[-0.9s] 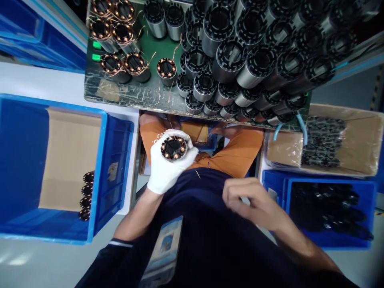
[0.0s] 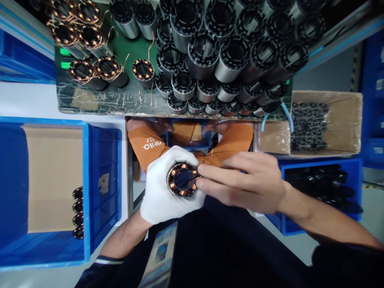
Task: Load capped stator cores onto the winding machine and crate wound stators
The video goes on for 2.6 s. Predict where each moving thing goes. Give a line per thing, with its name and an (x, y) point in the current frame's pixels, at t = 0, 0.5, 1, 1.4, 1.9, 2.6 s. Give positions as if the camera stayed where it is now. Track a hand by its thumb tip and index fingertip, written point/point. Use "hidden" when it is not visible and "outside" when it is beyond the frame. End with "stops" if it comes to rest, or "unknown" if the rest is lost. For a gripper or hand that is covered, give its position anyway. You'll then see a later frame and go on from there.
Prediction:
copper-wound stator: (183, 179) (201, 185) (211, 168) (214, 183) (214, 187) (165, 170)
left hand: (200, 181)/(194, 167) (200, 175)/(204, 169) unknown
right hand: (213, 177)/(209, 175) (208, 174)/(203, 172) (220, 174)/(234, 180) (236, 180)/(252, 183) (231, 183)/(249, 191) (170, 154)/(164, 139)

